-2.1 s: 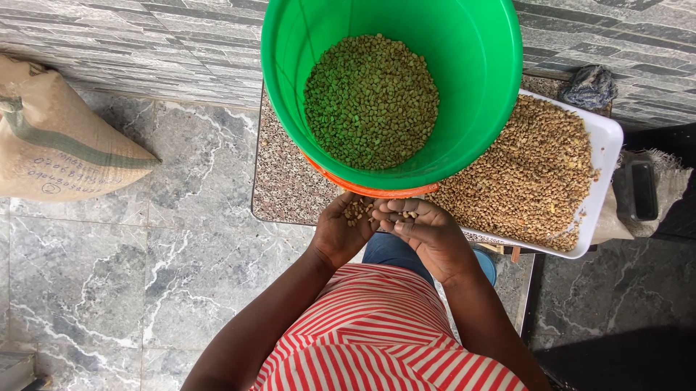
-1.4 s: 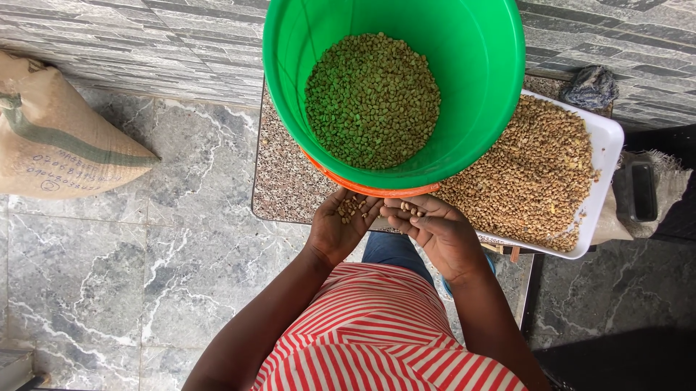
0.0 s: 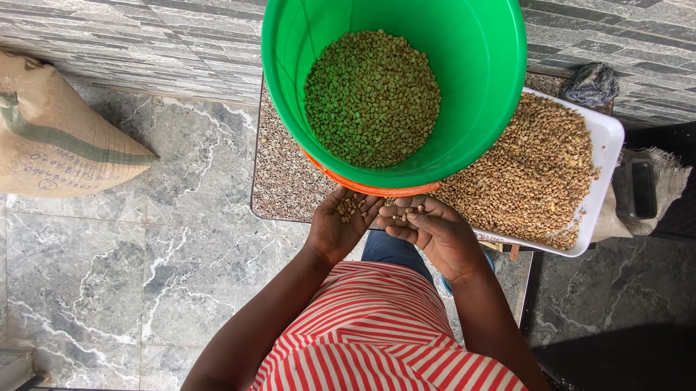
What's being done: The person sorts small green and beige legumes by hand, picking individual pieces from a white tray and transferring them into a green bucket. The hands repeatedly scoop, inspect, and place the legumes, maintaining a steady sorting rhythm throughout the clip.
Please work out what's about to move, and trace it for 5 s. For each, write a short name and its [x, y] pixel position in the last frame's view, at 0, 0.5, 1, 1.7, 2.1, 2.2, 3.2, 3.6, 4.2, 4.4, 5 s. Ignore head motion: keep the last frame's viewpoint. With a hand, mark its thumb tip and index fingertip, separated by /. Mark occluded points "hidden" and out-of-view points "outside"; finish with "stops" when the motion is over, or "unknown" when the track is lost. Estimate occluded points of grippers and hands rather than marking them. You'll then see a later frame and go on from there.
handful of beige beans and husks: [350, 207] [349, 208] [349, 208] [350, 210] [358, 211] [359, 212] stops
left hand: [341, 184]/[366, 178] [341, 183]/[365, 178] [341, 183]/[366, 179] [342, 184]/[367, 181] [350, 186]/[377, 182] [350, 187]/[377, 182] [352, 187]/[377, 186] [355, 188]/[385, 185] [353, 186]/[380, 181] [353, 186]/[381, 183] [356, 187]/[381, 188]
right hand: [415, 213]/[400, 203] [421, 206]/[403, 196] [420, 207]/[412, 198] [407, 207]/[396, 200] [377, 226]/[379, 217] [373, 228]/[377, 220] [404, 212]/[401, 209] [378, 221]/[380, 209] [401, 219]/[405, 223] [393, 222]/[389, 213] [387, 213]/[384, 203]

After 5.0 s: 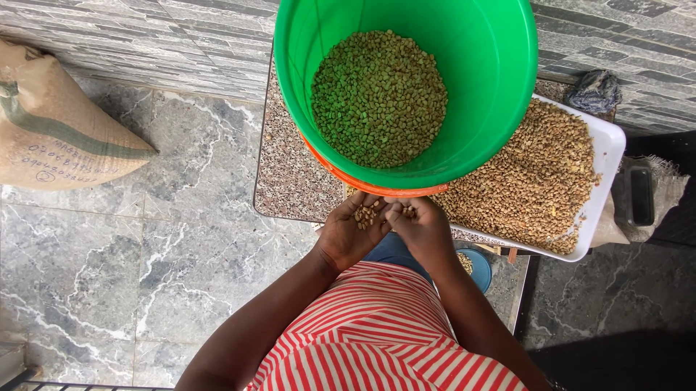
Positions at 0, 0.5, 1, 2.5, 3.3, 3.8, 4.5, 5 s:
small handful of beige beans: [409, 211] [408, 211] [408, 211] hidden [398, 223] [391, 225] [402, 220] [398, 220]
right hand: [390, 214]/[388, 204] [378, 214]/[375, 198] [389, 215]/[388, 205] [397, 215]/[395, 217] [379, 230]/[379, 218] [371, 232]/[376, 213] [389, 227]/[388, 220] [369, 231]/[371, 220]

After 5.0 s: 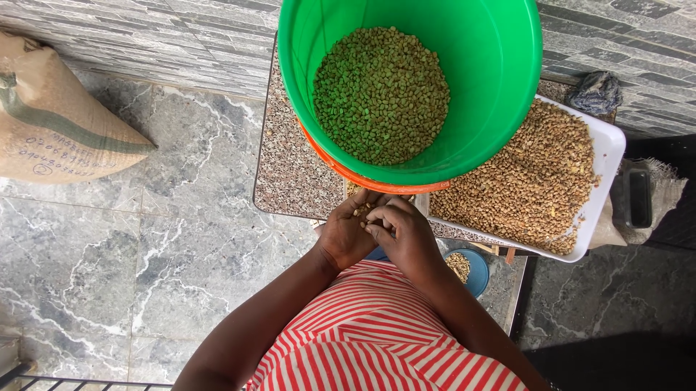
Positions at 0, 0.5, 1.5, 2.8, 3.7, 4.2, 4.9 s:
small handful of beige beans: [396, 219] [392, 219] hidden hidden [414, 212] hidden hidden
right hand: [367, 230]/[369, 218] [383, 230]/[380, 220] [379, 212]/[381, 202] [400, 206]/[394, 204] [392, 212]/[396, 210] [371, 222]/[367, 206] [364, 224]/[366, 209]

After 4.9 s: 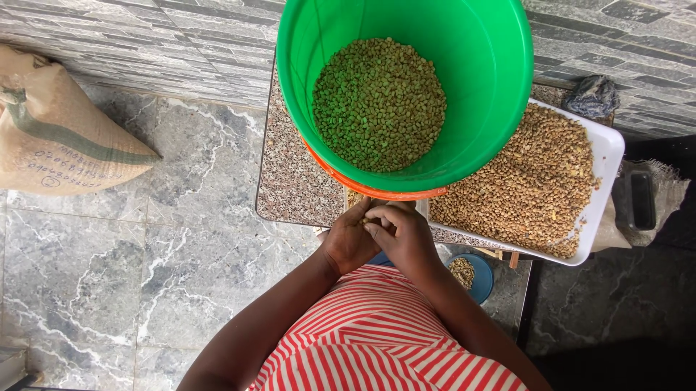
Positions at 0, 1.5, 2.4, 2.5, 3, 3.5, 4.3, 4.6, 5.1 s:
small handful of beige beans: hidden hidden [467, 230] [511, 228] hidden hidden hidden hidden hidden
small dry bean pod piece: hidden hidden hidden hidden hidden hidden [478, 209] [483, 209] [495, 209]
left hand: [364, 196]/[393, 200] [366, 193]/[391, 190] [359, 202]/[358, 195] [361, 209]/[360, 202] [377, 228]/[378, 216] [430, 193]/[429, 191] [478, 210]/[474, 205] [486, 213]/[481, 209] [495, 210]/[494, 206]
right hand: [368, 228]/[369, 213] [404, 218]/[398, 215] [477, 212]/[472, 217] [532, 203]/[522, 209] [447, 222]/[443, 222] [502, 207]/[510, 202] [479, 216]/[472, 212] [491, 214]/[486, 211] [506, 214]/[495, 204]

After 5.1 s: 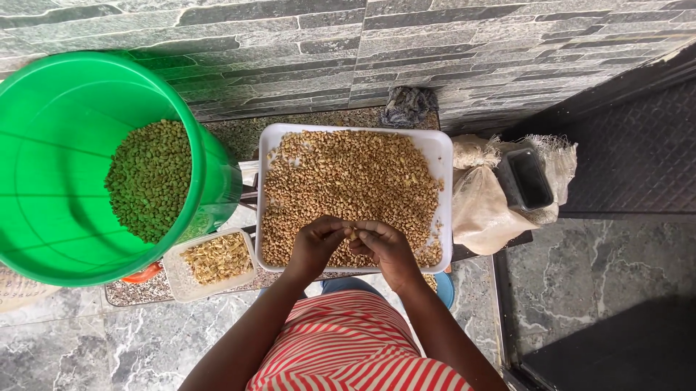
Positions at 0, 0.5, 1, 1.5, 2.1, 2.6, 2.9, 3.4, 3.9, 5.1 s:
left hand: [348, 233]/[351, 228] [350, 236]/[352, 226] [357, 246]/[357, 231] [356, 240]/[353, 231] [359, 245]/[355, 226] [345, 249]/[344, 244] [336, 228]/[338, 231] [323, 219]/[332, 227] [373, 236]/[375, 216] [360, 228]/[360, 229]
right hand: [362, 233]/[353, 225] [362, 237]/[356, 221] [364, 239]/[361, 228] [369, 236]/[360, 227] [363, 238]/[359, 232] [354, 242]/[351, 235] [373, 220]/[370, 217] [403, 183]/[404, 178] [377, 223]/[372, 224] [385, 230]/[368, 224]

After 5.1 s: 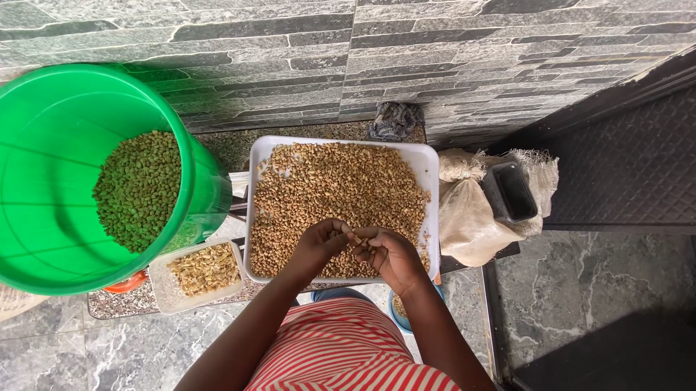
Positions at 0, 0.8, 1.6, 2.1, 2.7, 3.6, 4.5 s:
left hand: [350, 237]/[350, 237] [343, 230]/[360, 234] [337, 229]/[342, 226] [360, 238]/[360, 236] [356, 234]/[357, 235] [357, 242]/[356, 235] [341, 247]/[343, 250]
right hand: [374, 239]/[359, 233] [383, 232]/[375, 219] [372, 212]/[370, 213] [369, 231]/[366, 231] [370, 231]/[366, 232] [368, 235]/[363, 233] [360, 242]/[355, 245]

